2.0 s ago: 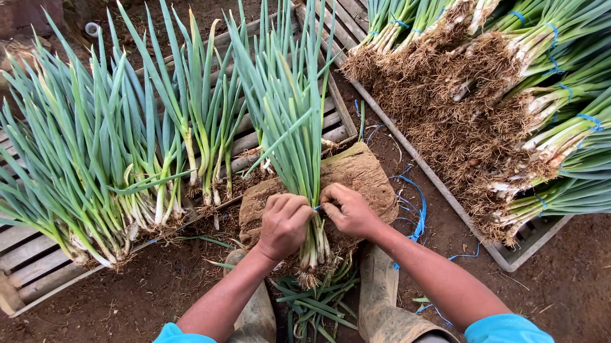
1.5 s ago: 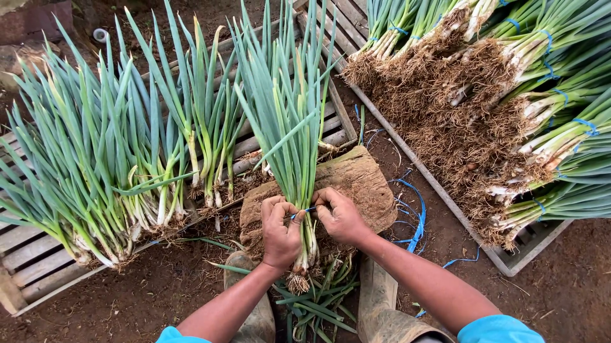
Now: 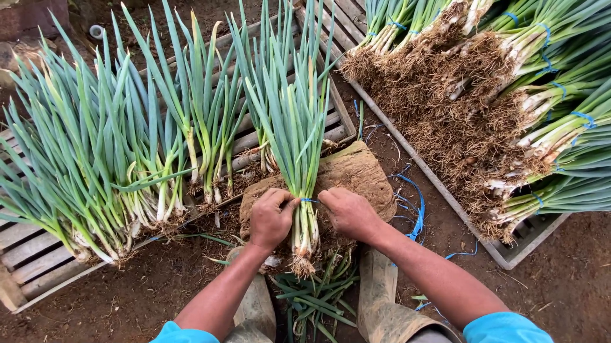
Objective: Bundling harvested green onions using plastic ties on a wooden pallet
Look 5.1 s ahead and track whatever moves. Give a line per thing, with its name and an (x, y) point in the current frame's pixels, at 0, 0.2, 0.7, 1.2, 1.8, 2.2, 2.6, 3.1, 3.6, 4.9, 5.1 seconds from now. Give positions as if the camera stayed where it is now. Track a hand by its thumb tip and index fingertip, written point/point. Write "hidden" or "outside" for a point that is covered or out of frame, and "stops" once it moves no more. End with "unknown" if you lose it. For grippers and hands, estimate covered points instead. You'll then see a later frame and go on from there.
left hand: (298, 200)/(294, 203) (296, 198)/(292, 200) (310, 196)/(307, 200) (311, 213)/(313, 211) (296, 205)/(296, 208) (296, 206)/(295, 209) (297, 204)/(297, 206) (297, 208)/(297, 207) stops
right hand: (325, 205)/(324, 203) (325, 203)/(325, 202) (309, 218)/(311, 217) (316, 207)/(318, 206) (305, 204)/(301, 199) (302, 207)/(301, 202) (303, 205)/(303, 204) stops

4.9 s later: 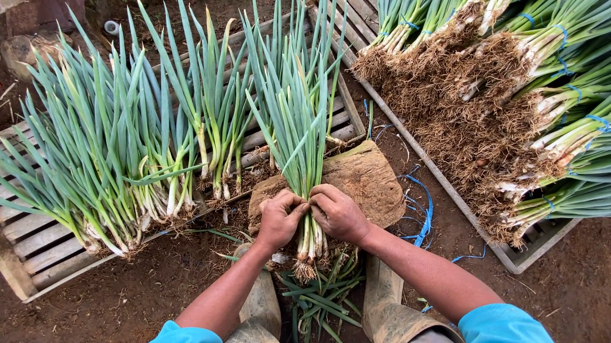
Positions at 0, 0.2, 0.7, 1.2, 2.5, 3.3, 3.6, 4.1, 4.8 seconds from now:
bunch of green onions with blue tie: (301, 162) (301, 162) (301, 164) (301, 161) (247, 125) (280, 153) (267, 154) (244, 141) (273, 142)
single green onion leaf with yellow tip: hidden hidden hidden hidden (382, 93) (354, 209) (323, 210) (317, 163) (342, 159)
left hand: (308, 204)/(306, 206) (310, 206)/(307, 207) (299, 203)/(298, 208) (303, 194)/(288, 186) (239, 214)/(231, 168) (260, 224)/(264, 182) (264, 211)/(262, 179) (256, 208)/(259, 181) (271, 206)/(284, 194)
right hand: (312, 204)/(311, 203) (315, 203)/(313, 206) (321, 203)/(318, 204) (308, 201)/(324, 181) (458, 20)/(462, 9) (381, 141)/(372, 131) (386, 128)/(384, 119) (385, 131)/(381, 124) (293, 175)/(296, 159)

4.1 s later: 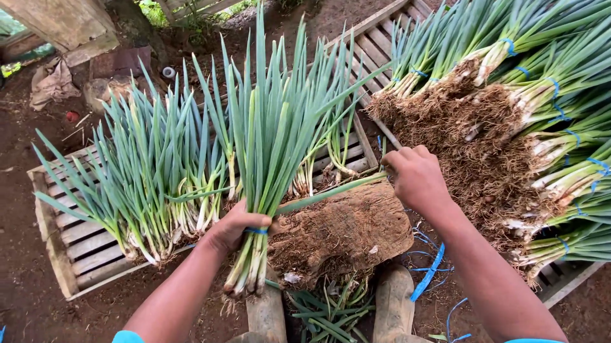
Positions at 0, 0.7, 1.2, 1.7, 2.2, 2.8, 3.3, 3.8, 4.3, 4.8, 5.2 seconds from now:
bunch of green onions with blue tie: (267, 171) (291, 174) (292, 176) (307, 185) (285, 186) (285, 187) (289, 194) (289, 195) (282, 205) (271, 209) (270, 207)
single green onion leaf with yellow tip: (329, 193) (350, 191) (367, 189) (382, 219) (402, 229) (354, 284) stops
left hand: (273, 229)/(277, 206) (286, 227)/(297, 218) (293, 237)/(290, 213) (294, 248)/(298, 224) (263, 251)/(266, 223) (263, 251)/(265, 209) (258, 257)/(264, 216) (255, 255)/(262, 218) (235, 253)/(250, 222) (226, 262)/(243, 227) (223, 262)/(241, 228)
right hand: (390, 168)/(386, 162) (306, 202)/(309, 189) (308, 214)/(310, 210) (327, 231)/(311, 227) (353, 222)/(344, 214) (349, 192)/(344, 189) (373, 171)/(382, 166) (358, 193)/(355, 187) (389, 174)/(394, 174) (384, 180)/(377, 172) (386, 190)/(377, 181)

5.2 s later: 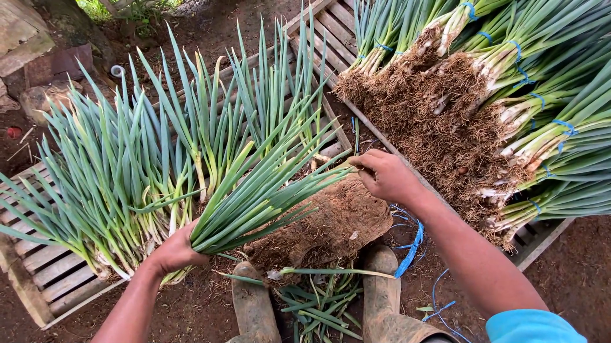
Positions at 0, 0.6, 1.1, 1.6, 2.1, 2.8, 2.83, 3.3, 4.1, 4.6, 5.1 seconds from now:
bunch of green onions with blue tie: (246, 205) (245, 207) (243, 207) (255, 215) (256, 214) (257, 215) (257, 215) (260, 216) (216, 188) (274, 182) (273, 181)
left hand: (202, 268)/(217, 231) (207, 268)/(222, 236) (198, 266)/(211, 232) (206, 259)/(222, 223) (209, 259)/(223, 227) (203, 251)/(221, 222) (205, 250)/(221, 223) (211, 248)/(226, 223) (236, 217)/(239, 210) (297, 225)/(295, 212) (307, 215)/(300, 205)
right hand: (361, 173)/(351, 165) (359, 167)/(359, 165) (408, 132)/(403, 134) (330, 170)/(330, 166) (334, 176)/(339, 177) (347, 170)/(348, 158) (347, 169)/(348, 160) (355, 166)/(351, 161) (336, 183)/(336, 175) (300, 184)/(304, 154) (301, 188)/(300, 155)

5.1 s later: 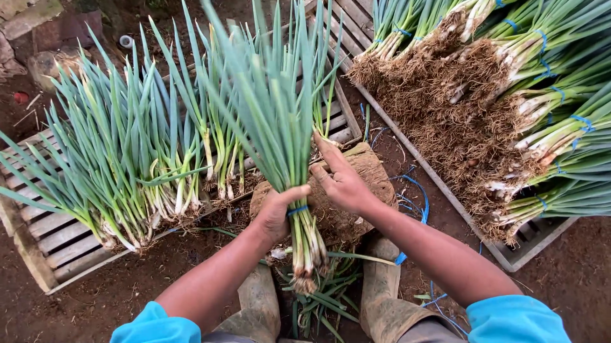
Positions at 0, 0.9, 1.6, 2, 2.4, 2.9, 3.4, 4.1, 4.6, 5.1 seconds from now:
bunch of green onions with blue tie: (283, 157) (220, 123) (204, 110) (213, 112) (298, 113) (329, 137) (326, 114) (299, 166) (289, 182) (313, 144)
left hand: (315, 194)/(307, 184) (287, 149)/(277, 147) (290, 124)/(273, 120) (294, 129)/(280, 127) (350, 164)/(329, 137) (333, 154)/(339, 137) (358, 141)/(311, 136) (232, 109)/(271, 103) (195, 114)/(219, 109) (200, 131)/(214, 132)
right hand: (312, 164)/(312, 132) (296, 192)/(295, 166) (404, 138)/(359, 129) (386, 135)/(338, 126) (318, 189)/(321, 147) (336, 197)/(334, 180) (323, 205)/(324, 179) (328, 237)/(322, 223) (341, 245)/(324, 229) (353, 215)/(336, 201)

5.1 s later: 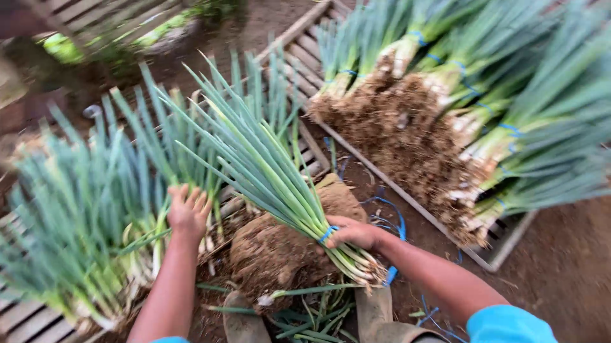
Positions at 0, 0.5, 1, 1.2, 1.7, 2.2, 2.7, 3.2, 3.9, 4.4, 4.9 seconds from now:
bunch of green onions with blue tie: (279, 186) (490, 53) (536, 44) (527, 45) (525, 49) (518, 66) stops
bunch of blue plastic tie strips: (402, 236) (402, 236) (402, 236) (402, 236) (402, 236) (402, 236) (402, 236) (402, 236) (402, 236) (402, 236) (399, 255)
left hand: (171, 188)/(186, 186) (222, 205)/(237, 208) (216, 205)/(235, 208) (216, 204)/(235, 206) (258, 233)/(255, 227) (259, 236)/(254, 228) stops
right hand: (329, 246)/(312, 235) (459, 87)/(468, 69) (477, 75)/(514, 77) (471, 76)/(514, 81) (476, 81)/(501, 90) (465, 114)/(496, 94) (420, 126)/(439, 102) (410, 137)/(436, 97) (387, 230)/(390, 217) (384, 210)/(392, 198) (379, 220)/(381, 218)

